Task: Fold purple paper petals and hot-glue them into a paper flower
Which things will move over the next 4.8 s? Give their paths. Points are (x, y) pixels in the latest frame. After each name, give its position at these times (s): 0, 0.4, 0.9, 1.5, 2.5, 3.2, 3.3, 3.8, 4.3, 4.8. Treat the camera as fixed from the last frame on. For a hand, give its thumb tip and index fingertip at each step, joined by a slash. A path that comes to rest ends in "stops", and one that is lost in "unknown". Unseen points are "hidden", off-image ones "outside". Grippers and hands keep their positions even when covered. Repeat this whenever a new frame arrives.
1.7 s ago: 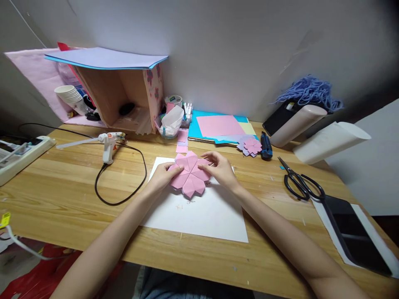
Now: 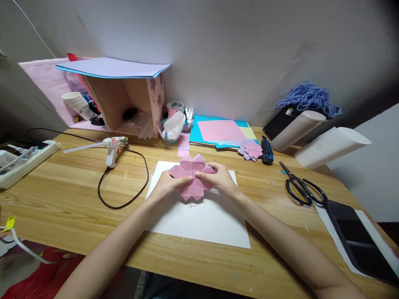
large pink paper flower: (193, 177) (191, 175) (192, 173) (192, 178) (191, 176) (194, 172) (193, 172) (193, 170) (191, 168) (177, 169)
left hand: (192, 178)/(190, 174) (192, 175)/(185, 176) (191, 173)/(189, 169) (187, 169)/(185, 172) (192, 175)/(188, 176) (192, 175)/(191, 172) (192, 174)/(190, 172) (180, 162)/(182, 172) (184, 167)/(182, 168) (165, 166)/(164, 171)
right hand: (198, 175)/(199, 170) (195, 176)/(195, 173) (195, 176)/(193, 171) (193, 179)/(192, 174) (194, 178)/(191, 173) (198, 173)/(197, 170) (198, 172)/(197, 170) (201, 169)/(198, 168) (197, 178)/(196, 166) (209, 157)/(212, 167)

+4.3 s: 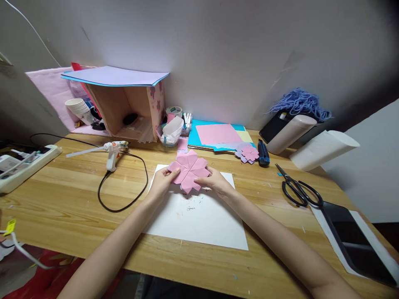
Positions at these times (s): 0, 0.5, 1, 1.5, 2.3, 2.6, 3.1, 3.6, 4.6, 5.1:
large pink paper flower: (189, 171) (176, 172) (93, 203) (70, 193) (104, 174) (101, 175) (96, 175) (108, 180) stops
white hot glue gun: (113, 152) (113, 152) (113, 152) (118, 160) (130, 178) (131, 177) (133, 176) (131, 181) (131, 182) (128, 184)
left hand: (182, 170)/(180, 171) (164, 169)/(163, 174) (75, 210)/(76, 208) (58, 204)/(61, 202) (90, 184)/(94, 180) (89, 185)/(91, 180) (84, 186)/(87, 181) (98, 185)/(100, 185) (98, 185)/(99, 184) (96, 186)/(97, 185)
right hand: (195, 180)/(194, 169) (207, 160)/(209, 170) (133, 169)/(138, 167) unknown

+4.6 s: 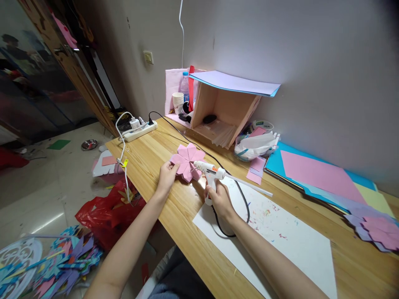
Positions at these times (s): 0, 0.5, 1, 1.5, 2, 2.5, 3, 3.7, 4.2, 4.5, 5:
large pink paper flower: (188, 161) (187, 161) (189, 161) (190, 162) (188, 161) (185, 160) (159, 172) (267, 200) (299, 211) (293, 211) (300, 219)
white hot glue gun: (211, 174) (209, 175) (211, 175) (211, 176) (213, 174) (216, 171) (190, 144) stops
left hand: (182, 162)/(180, 161) (180, 162)/(178, 161) (181, 162)/(180, 161) (182, 162)/(181, 160) (181, 162)/(179, 160) (178, 162)/(177, 161) (149, 175)/(149, 174) (258, 197)/(251, 192) (295, 215)/(283, 205) (292, 216)/(280, 205) (292, 211)/(275, 208)
right hand: (207, 185)/(206, 188) (207, 187)/(206, 192) (208, 187)/(206, 190) (207, 187)/(206, 190) (209, 185)/(208, 189) (212, 183)/(211, 187) (186, 151)/(187, 151) (296, 188)/(285, 196) (320, 217)/(312, 220) (312, 218)/(307, 219) (377, 220)/(373, 213)

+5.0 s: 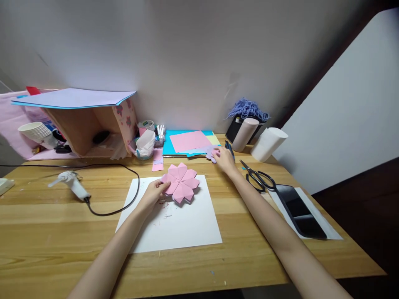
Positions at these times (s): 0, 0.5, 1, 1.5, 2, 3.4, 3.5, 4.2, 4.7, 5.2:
purple paper flower: (212, 154) (214, 155) (212, 152) (213, 148) (181, 184) stops
small pink paper flower: (216, 154) (219, 155) (208, 169) stops
left hand: (173, 182)/(169, 187) (173, 183)/(172, 185) (172, 182)/(169, 187) (169, 180)/(168, 183) (170, 181)/(173, 181) (175, 184)/(175, 181) (175, 184)/(175, 181) (173, 183)/(174, 181) (174, 182)/(173, 182) (176, 184)/(174, 184)
right hand: (211, 155)/(211, 152) (218, 156)/(221, 156) (214, 155)/(220, 156) (217, 144)/(218, 144) (184, 177)/(186, 173) (183, 177)/(187, 173) (183, 177)/(187, 173) (184, 179)/(188, 179) (182, 183)/(185, 174) (181, 187)/(183, 173)

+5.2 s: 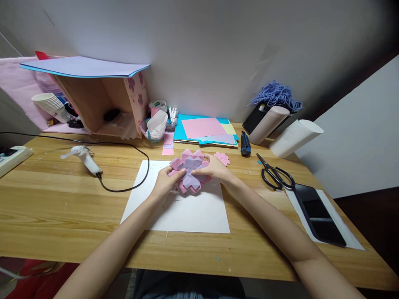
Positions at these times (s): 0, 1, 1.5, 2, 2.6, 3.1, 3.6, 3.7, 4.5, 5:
large pink paper flower: (190, 171) (193, 173) (190, 171) (191, 174) (191, 178) (192, 176) (191, 178) (191, 178) (185, 172) (182, 167)
purple paper flower: (190, 172) (194, 175) (191, 172) (192, 175) (192, 179) (193, 177) (191, 179) (191, 179) (186, 172) (183, 166)
right hand: (192, 173)/(194, 159) (195, 176)/(196, 172) (195, 175)/(194, 171) (196, 178)/(195, 173) (197, 180)/(195, 175) (197, 179)/(195, 173) (195, 179)/(193, 175) (194, 179)/(193, 175) (196, 166)/(196, 168) (222, 163)/(224, 155)

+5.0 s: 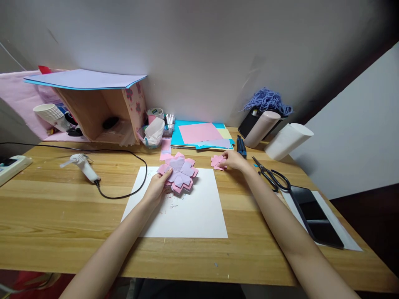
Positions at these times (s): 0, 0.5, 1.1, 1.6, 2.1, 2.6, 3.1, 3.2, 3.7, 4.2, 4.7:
small pink paper flower: (218, 163) (193, 171) (188, 175) (189, 171) (186, 174) (186, 176) (185, 175) (185, 175) (185, 175) (184, 176) (183, 173)
left hand: (175, 169)/(174, 176) (177, 170)/(181, 175) (180, 172)/(184, 176) (176, 169)/(181, 171) (177, 170)/(182, 172) (178, 170)/(183, 175) (180, 172)/(181, 171) stops
right hand: (218, 167)/(220, 160) (196, 167)/(198, 161) (190, 171)/(195, 166) (192, 167)/(193, 167) (190, 171)/(194, 166) (192, 173)/(193, 168) (191, 170)/(198, 158) (190, 171)/(193, 164) (189, 174)/(190, 170) (187, 177)/(187, 174) (188, 175)/(190, 173)

